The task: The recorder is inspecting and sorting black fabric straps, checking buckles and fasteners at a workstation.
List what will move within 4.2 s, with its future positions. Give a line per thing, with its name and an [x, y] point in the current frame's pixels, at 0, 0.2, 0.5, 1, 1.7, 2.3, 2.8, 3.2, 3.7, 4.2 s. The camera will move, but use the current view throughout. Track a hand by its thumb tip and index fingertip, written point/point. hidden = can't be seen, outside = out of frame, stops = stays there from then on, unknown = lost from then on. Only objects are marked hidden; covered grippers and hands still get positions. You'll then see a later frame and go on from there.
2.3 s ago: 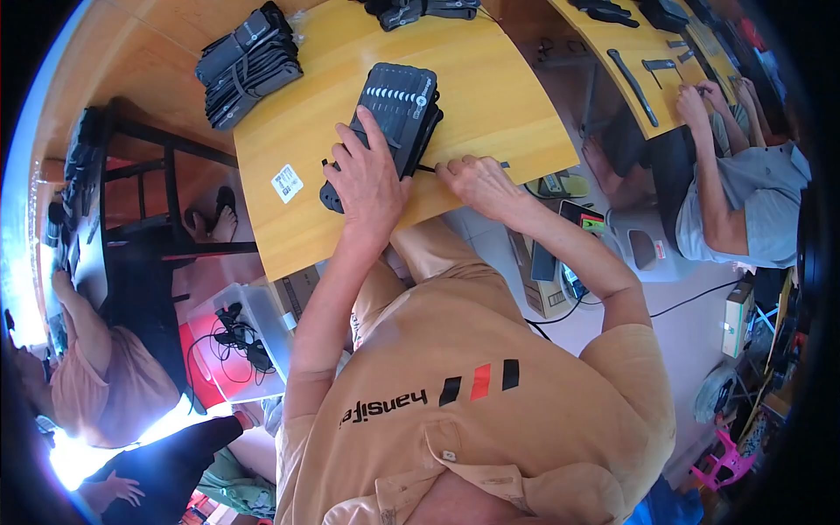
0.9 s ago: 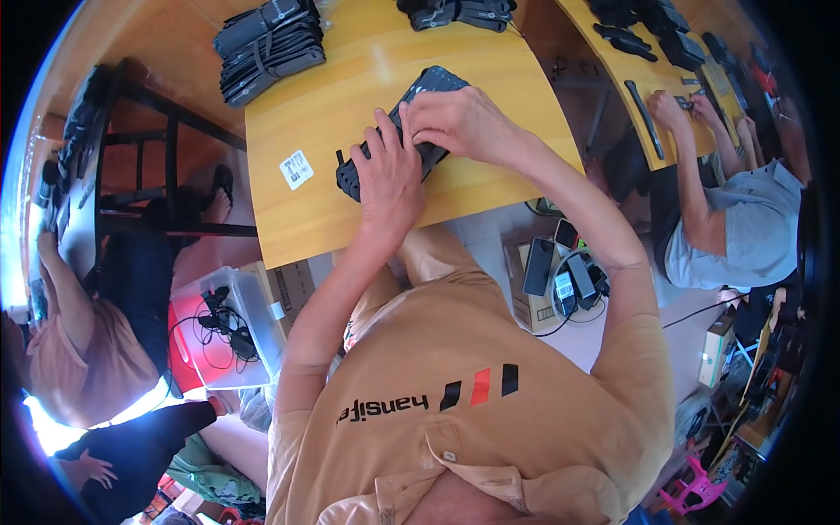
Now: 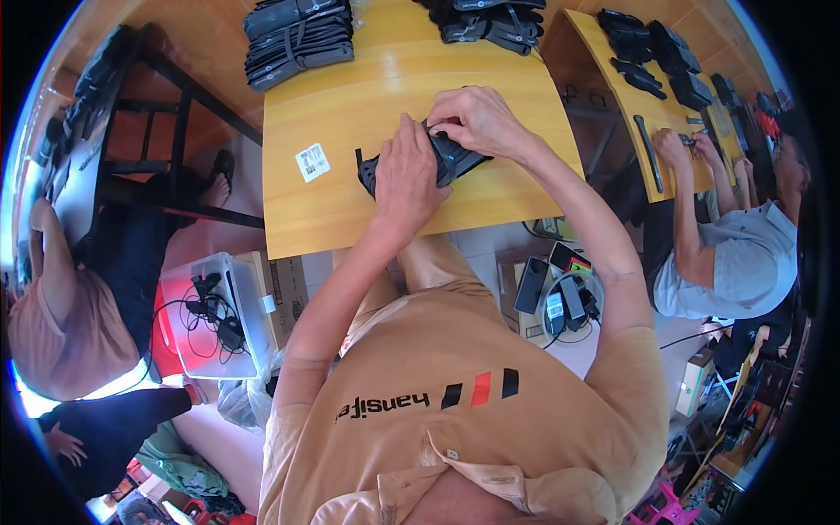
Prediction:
tied bundle of gray fabric panels: [428, 155] [430, 159] [435, 152] [400, 138] [402, 147] [399, 149] [403, 150] [398, 144] [338, 186] [287, 106]
left hand: [441, 184]/[419, 121] [439, 186]/[415, 125] [445, 184]/[421, 112] [392, 154]/[368, 101] [394, 157]/[374, 145] [362, 109]/[338, 101] [366, 144]/[343, 139] [371, 168]/[364, 156] [329, 206]/[335, 182] [254, 162]/[276, 127]
right hand: [439, 128]/[433, 124] [439, 123]/[439, 118] [434, 122]/[430, 114] [519, 107]/[509, 98] [415, 118]/[438, 104] [437, 85]/[465, 55] [431, 124]/[457, 105] [424, 156]/[446, 117] [370, 227]/[377, 138] [344, 126]/[337, 57]

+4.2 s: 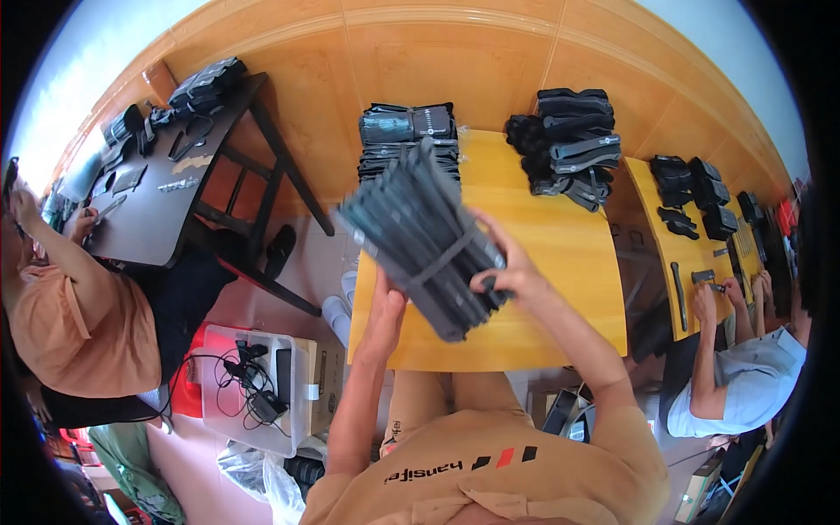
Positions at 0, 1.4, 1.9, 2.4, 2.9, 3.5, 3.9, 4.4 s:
tied bundle of gray fabric panels: [424, 244] [404, 84] stops
left hand: [389, 288]/[394, 249] [399, 326]/[393, 317] [399, 323]/[395, 315] [388, 307]/[389, 305] [396, 250]/[398, 251] [566, 167]/[547, 119] [576, 118]/[550, 81] [585, 108]/[550, 94]
right hand: [477, 282]/[470, 209] [430, 79]/[405, 55] [433, 97]/[423, 56] [563, 259]/[569, 239] [588, 240]/[594, 223] [576, 177]/[583, 172] [577, 175]/[573, 178] [594, 153]/[580, 168]

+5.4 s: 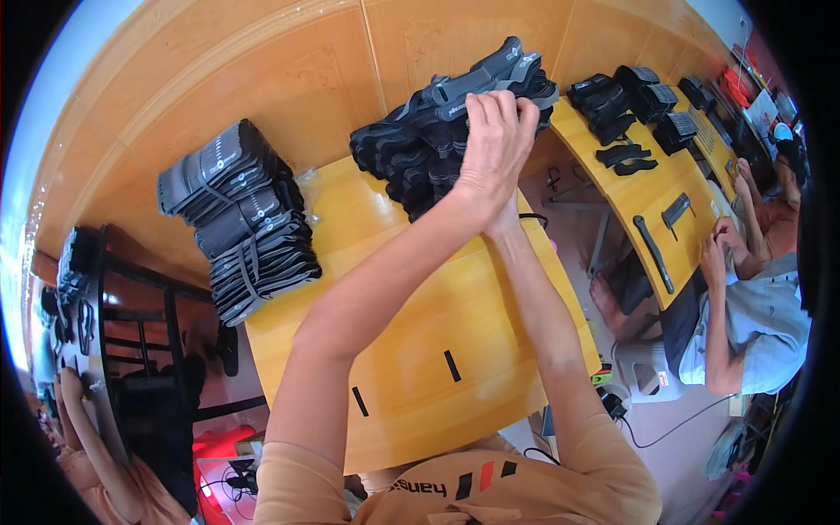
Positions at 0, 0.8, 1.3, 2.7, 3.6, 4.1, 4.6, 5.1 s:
large stack of black fabric straps: [483, 118] [542, 159] [549, 209] [506, 311] [521, 347] [506, 335] [529, 325] [508, 346]
left hand: [504, 138]/[504, 99] [545, 250]/[555, 208] [528, 326]/[546, 280] [448, 206]/[462, 184] [451, 192]/[440, 144] [457, 182]/[431, 130] [522, 439]/[538, 399] unknown
right hand: [518, 156]/[479, 141] [496, 187]/[463, 173] [521, 211]/[498, 198] [572, 243]/[573, 221] [519, 297]/[502, 274] [488, 290]/[475, 260] [528, 275]/[526, 221] [546, 364]/[532, 338]

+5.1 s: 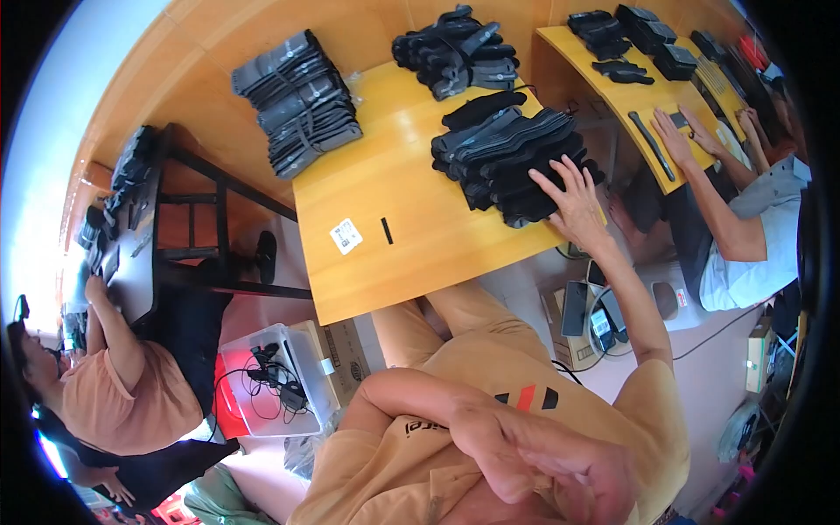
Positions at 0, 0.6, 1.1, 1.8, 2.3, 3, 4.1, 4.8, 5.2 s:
thin bunch of black and gray straps: hidden hidden hidden hidden hidden hidden [258, 118] [380, 270] [263, 339]
thin bunch of black straps: hidden hidden hidden hidden hidden hidden hidden [409, 254] [484, 190]
left hand: [507, 505]/outside outside [438, 165]/[426, 163] [436, 121]/[419, 124] [486, 102]/[463, 92] [461, 66]/[461, 57] [277, 174]/[275, 141] [406, 307]/[405, 293] [269, 342]/[273, 328]
right hand: [555, 214]/[535, 172] [556, 206]/[547, 164] [549, 211]/[551, 171] [540, 207]/[536, 167] [530, 171]/[528, 148] [474, 125]/[482, 119] [480, 109]/[483, 96] [417, 276]/[416, 272] [498, 229]/[492, 219]

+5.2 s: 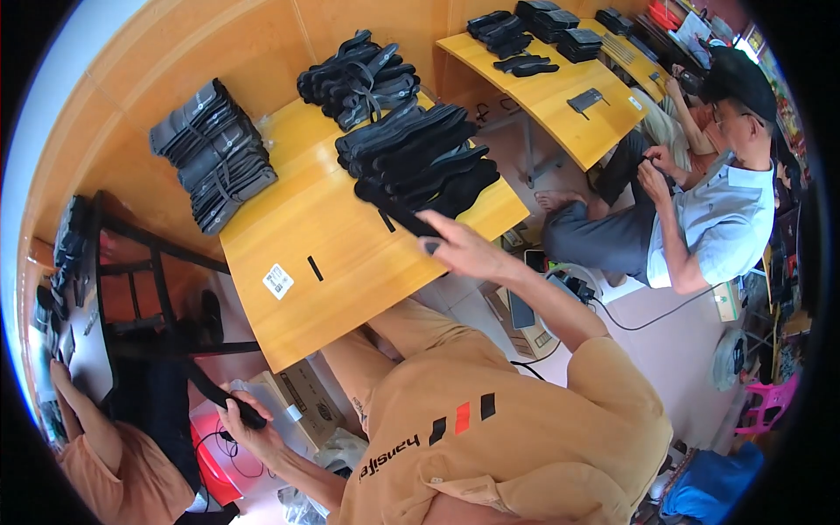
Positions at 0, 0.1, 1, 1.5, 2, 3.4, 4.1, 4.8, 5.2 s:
thin bunch of black and gray straps: [223, 396] [237, 380] [288, 349] [296, 330] [302, 307] [345, 336] [298, 295] stops
thin bunch of black straps: [398, 210] [417, 200] [393, 104] [388, 124] stops
left hand: [229, 399]/[230, 384] [245, 391]/[246, 374] [280, 371]/[304, 347] [315, 337]/[311, 321] [323, 307]/[319, 305] [263, 361]/[307, 337] [336, 318]/[339, 302] [342, 312]/[341, 301] [338, 311]/[337, 300]
right hand: [418, 245]/[411, 236] [426, 216]/[416, 199] [411, 108]/[413, 95] [374, 288]/[357, 276] [366, 336]/[349, 313] [389, 295]/[381, 290] [370, 305]/[360, 301] [369, 314]/[360, 311] [367, 311]/[360, 308]

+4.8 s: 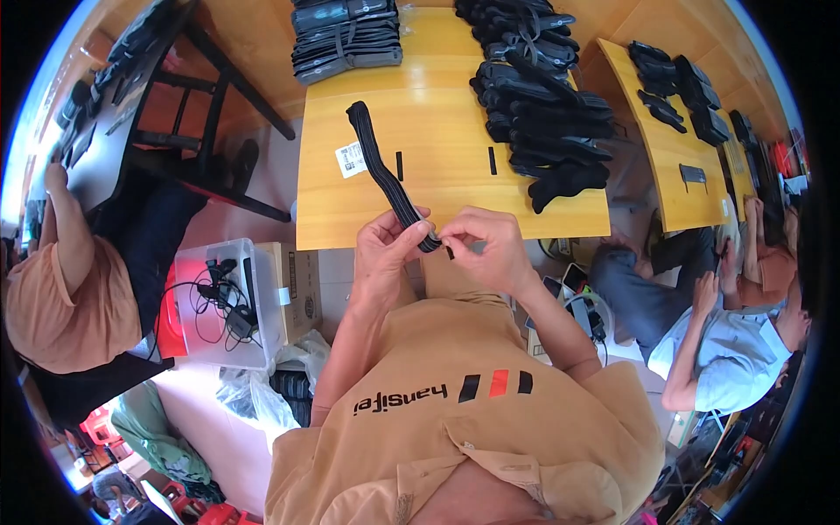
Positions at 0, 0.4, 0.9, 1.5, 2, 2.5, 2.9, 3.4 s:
thin bunch of black and gray straps: [386, 180] [381, 180] [388, 181] [381, 173] [384, 179] [395, 183] [419, 182] [425, 189]
left hand: [421, 221]/[421, 210] [418, 218]/[418, 207] [426, 228]/[426, 209] [437, 238]/[426, 214] [441, 243]/[431, 221] [440, 242]/[429, 219] [443, 251]/[426, 204] [441, 250]/[439, 216]
right hand: [448, 238]/[443, 230] [447, 234]/[444, 227] [453, 237]/[449, 232] [450, 245]/[447, 238] [454, 248]/[453, 245] [453, 245]/[453, 240] [451, 249]/[457, 247] [464, 244]/[462, 240]

